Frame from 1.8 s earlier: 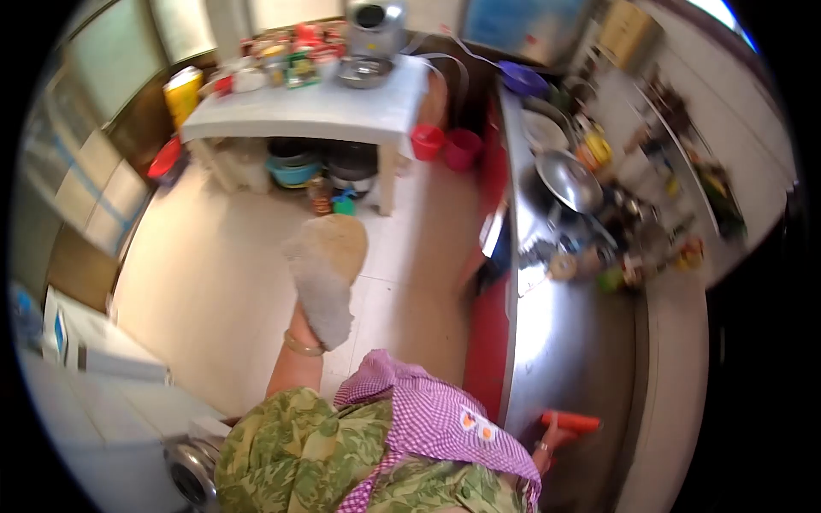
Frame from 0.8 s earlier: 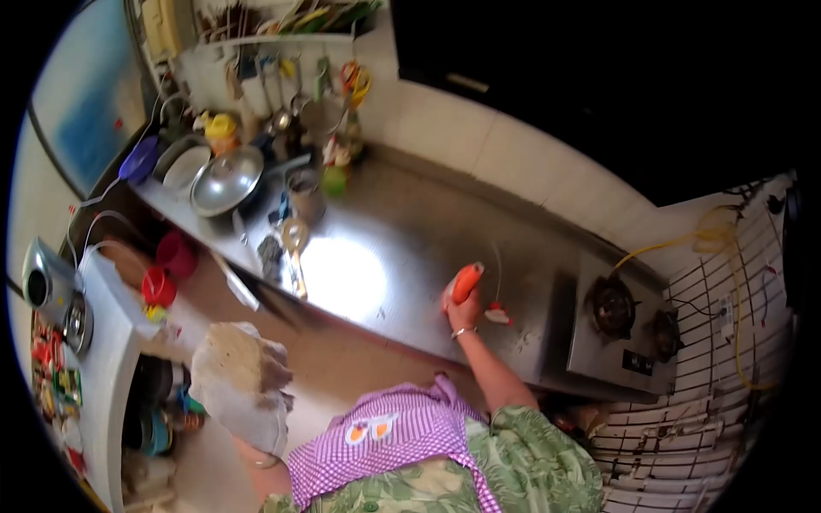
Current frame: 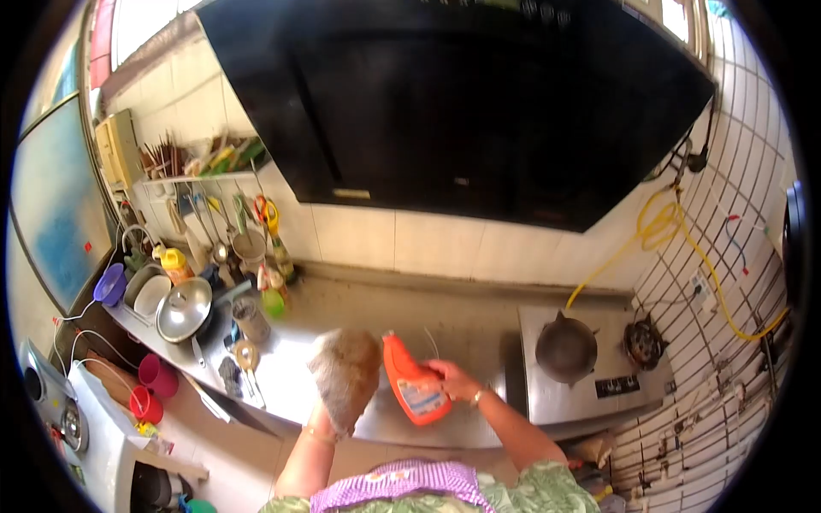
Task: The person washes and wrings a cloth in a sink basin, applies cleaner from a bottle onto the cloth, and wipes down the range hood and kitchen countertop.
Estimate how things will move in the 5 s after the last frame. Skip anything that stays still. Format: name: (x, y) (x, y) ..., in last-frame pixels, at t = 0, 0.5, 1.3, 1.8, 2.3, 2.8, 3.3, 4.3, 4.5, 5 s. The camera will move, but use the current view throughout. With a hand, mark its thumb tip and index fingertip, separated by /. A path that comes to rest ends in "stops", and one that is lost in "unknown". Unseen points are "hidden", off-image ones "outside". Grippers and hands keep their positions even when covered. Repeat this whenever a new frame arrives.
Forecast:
stained beige cloth: (345, 372) (397, 346) (353, 319) (349, 319) (361, 314) (403, 308) (415, 318) (399, 324) (399, 327) (528, 248)
orange cleaner bottle: (414, 382) (433, 382) (426, 359) (423, 353) (430, 348) (452, 352) (476, 362) (482, 379) stops
left hand: (365, 368)/(364, 367) (426, 341)/(427, 333) (380, 316)/(379, 304) (367, 309)/(370, 302) (384, 310)/(381, 297) (425, 306)/(425, 294) (431, 329)/(434, 312) (401, 326)/(406, 313) (405, 314)/(410, 307) (434, 259)/(446, 267)
right hand: (419, 387)/(410, 370) (438, 380)/(433, 363) (443, 364)/(450, 353) (441, 352)/(448, 344) (444, 358)/(450, 345) (456, 372)/(465, 359) (473, 385)/(487, 372) (441, 329)/(419, 317) (430, 326)/(414, 316) (533, 240)/(538, 229)

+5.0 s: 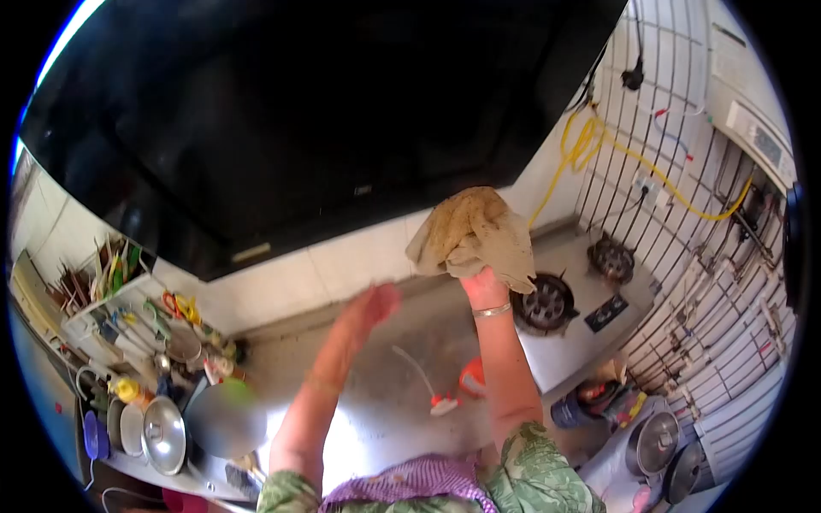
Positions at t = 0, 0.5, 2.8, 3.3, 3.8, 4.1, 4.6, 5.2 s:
stained beige cloth: (472, 237) (481, 113) hidden (486, 186) (539, 268) (525, 343) (488, 366) (482, 368)
orange cleaner bottle: (473, 377) (473, 377) (473, 377) (473, 377) (480, 371) (476, 369) (432, 397) (437, 397)
left hand: (370, 291)/(387, 291) (280, 389)/(293, 386) unknown
right hand: (475, 227)/(473, 210) (444, 100)/(452, 89) unknown

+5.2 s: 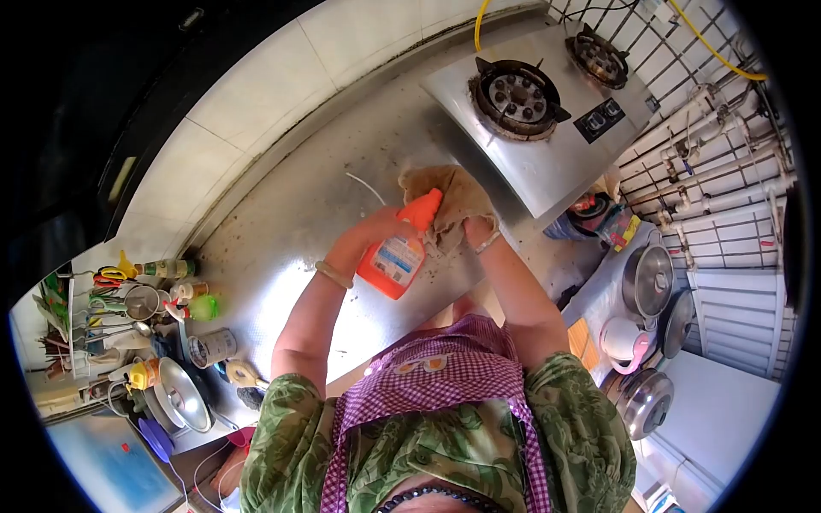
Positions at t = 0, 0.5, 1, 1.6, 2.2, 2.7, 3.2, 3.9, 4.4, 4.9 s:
stained beige cloth: (449, 200) (440, 171) (407, 175) (399, 187) (399, 187) (395, 184) (418, 182) stops
orange cleaner bottle: (398, 250) (367, 234) (325, 275) (324, 300) (308, 299) (282, 373) (340, 461) (336, 459) (346, 477) (350, 481)
white and orange spray nozzle with tube: (411, 243) (411, 243) (411, 243) (411, 243) (411, 243) (411, 243) (400, 239) (327, 447) (322, 485) (329, 489)
left hand: (418, 233)/(419, 227) (366, 199)/(378, 205) (310, 253)/(327, 243) (300, 286)/(310, 283) (320, 293)/(305, 288) (280, 373)/(263, 378) (335, 462)/(324, 473) (341, 450)/(332, 455) (350, 470)/(343, 476) (352, 478)/(348, 478)
right hand: (431, 218)/(419, 193) (418, 174)/(420, 161) (385, 180)/(387, 168) (370, 268)/(369, 245) (367, 275)/(357, 247) (402, 191)/(387, 167) (400, 250)/(387, 237) (312, 461)/(313, 459) (307, 498)/(312, 496) (319, 502)/(322, 497)

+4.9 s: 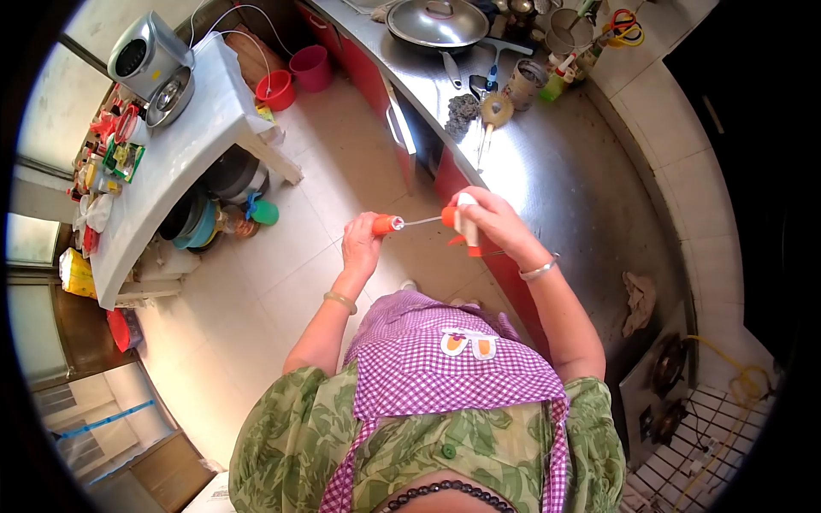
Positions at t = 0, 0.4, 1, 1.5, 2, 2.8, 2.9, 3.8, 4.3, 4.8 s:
orange cleaner bottle: (384, 226) (384, 233) (320, 208) (310, 196) (289, 187) (270, 179) (280, 182) hidden hidden hidden
white and orange spray nozzle with tube: (463, 221) (395, 219) (319, 188) (315, 177) (271, 162) (252, 185) hidden hidden hidden hidden
left hand: (383, 228)/(380, 222) (395, 240)/(382, 231) (329, 210)/(315, 202) (319, 198)/(307, 191) (287, 174)/(282, 168) (265, 174)/(262, 176) (270, 180)/(270, 182) (280, 178)/(278, 179) (293, 205)/(293, 207) (275, 181)/(277, 183)
right hand: (462, 206)/(452, 208) (395, 220)/(398, 212) (390, 190)/(391, 183) (352, 173)/(345, 146) (269, 156)/(268, 140) (362, 187)/(367, 190) (371, 208)/(376, 212) (371, 232)/(376, 235) (360, 198)/(363, 202) (375, 210)/(379, 211)

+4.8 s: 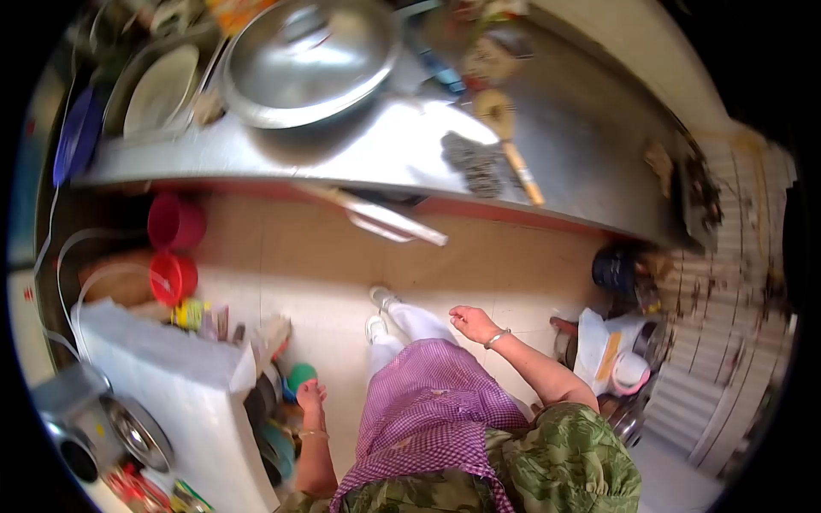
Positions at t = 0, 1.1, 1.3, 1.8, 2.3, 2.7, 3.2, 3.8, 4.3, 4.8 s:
stained beige cloth: (658, 167) (654, 152) (646, 151) (554, 126) (517, 58) (584, 78) (588, 86) (529, 111) (630, 153) (622, 166)
metal tin can: (494, 58) hidden hidden hidden (486, 49) (464, 30) stops
left hand: (313, 381)/(315, 380) (537, 287)/(532, 288) (574, 245)/(570, 241) (565, 91)/(540, 67) (499, 40)/(498, 55) (473, 24)/(466, 29) (523, 79)/(504, 73) (591, 177)/(580, 165) (534, 336)/(517, 339) (434, 346)/(390, 365)
right hand: (453, 320)/(452, 313) (664, 155)/(670, 146) (664, 148)/(666, 140) (580, 123)/(571, 106) (536, 47)/(527, 33) (602, 70)/(603, 60) (600, 80)/(600, 70) (554, 102)/(542, 85) (641, 148)/(643, 135) (635, 169)/(637, 154)

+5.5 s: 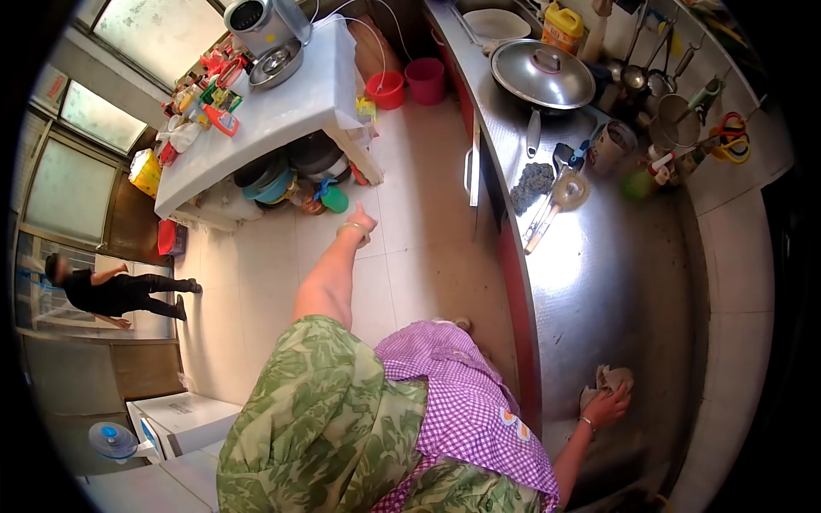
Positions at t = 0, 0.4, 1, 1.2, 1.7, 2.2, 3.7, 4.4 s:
left hand: (376, 223)/(355, 202) (366, 216)/(350, 195) (365, 222)/(352, 197) (367, 219)/(353, 194) (362, 228)/(357, 204) (371, 217)/(350, 195) (366, 248)/(345, 233) (340, 246)/(327, 240)

